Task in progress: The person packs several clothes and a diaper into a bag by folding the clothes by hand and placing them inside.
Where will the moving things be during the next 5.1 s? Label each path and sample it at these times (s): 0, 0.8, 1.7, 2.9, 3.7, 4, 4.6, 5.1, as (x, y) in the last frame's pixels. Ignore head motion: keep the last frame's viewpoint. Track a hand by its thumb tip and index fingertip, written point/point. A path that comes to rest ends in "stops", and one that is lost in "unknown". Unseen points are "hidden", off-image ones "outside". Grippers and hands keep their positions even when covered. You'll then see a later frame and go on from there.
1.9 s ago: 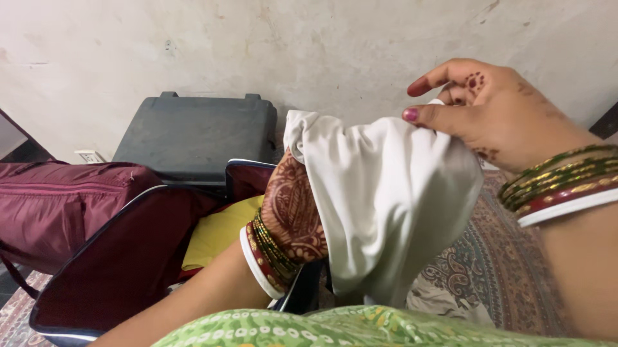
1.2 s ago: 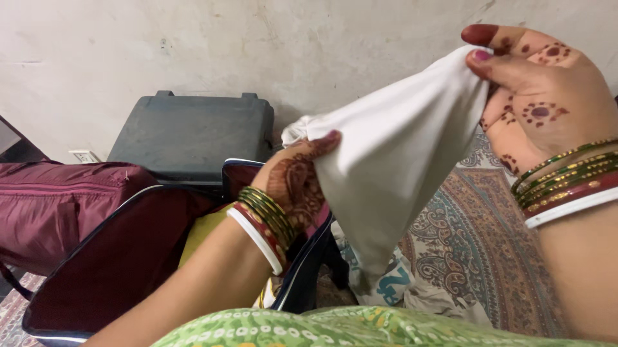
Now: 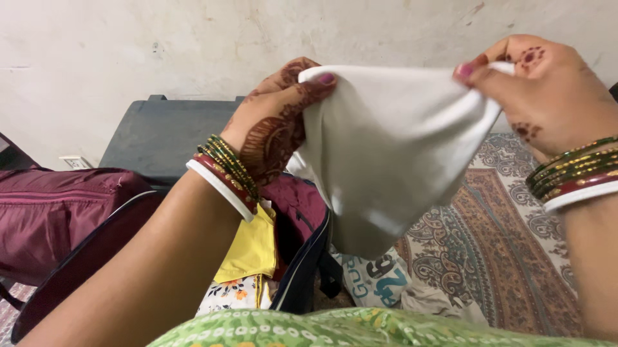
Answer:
white garment: (391, 149) (386, 164) (448, 121) (425, 262) (433, 248) (427, 254) (419, 263) (426, 243)
left hand: (329, 77)/(330, 80) (348, 106)/(342, 102) (397, 106)/(397, 104) (400, 323)/(399, 304) (435, 300)/(435, 293) (411, 320)/(404, 310) (392, 310)/(374, 303) (416, 287)/(400, 261)
right hand: (470, 67)/(469, 77) (448, 165)/(454, 157) (498, 123)/(499, 119) (416, 281)/(416, 272) (443, 274)/(456, 273) (444, 279)/(452, 273) (440, 339)/(435, 319) (450, 288)/(444, 284)

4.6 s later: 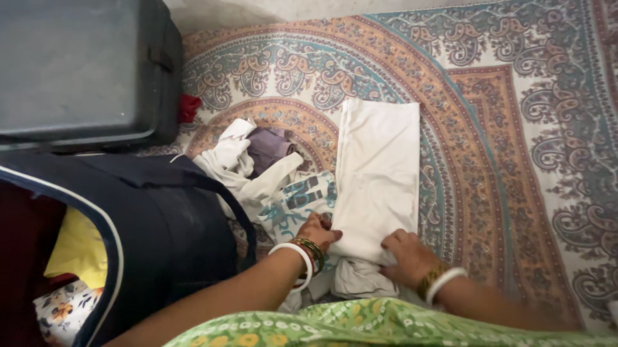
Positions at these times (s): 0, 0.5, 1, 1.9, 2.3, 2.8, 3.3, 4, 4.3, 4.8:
white garment: (377, 180) (380, 163) (390, 205) (393, 196) (389, 192) (300, 156) outside (120, 199) (143, 200) (130, 207)
left hand: (339, 235)/(324, 225) (354, 227)/(342, 191) (337, 265)/(346, 248) (351, 213)/(343, 198) (345, 198)/(338, 191) (227, 158)/(297, 148) outside (50, 220)/(54, 160) (84, 222)/(83, 166) (96, 221)/(88, 168)
right hand: (382, 270)/(384, 246) (405, 214)/(400, 208) (403, 272)/(399, 271) (401, 181)/(409, 158) (396, 176)/(399, 172) (284, 87)/(277, 43) outside (169, 185)/(173, 156) (204, 191)/(208, 155) (157, 196)/(164, 181)

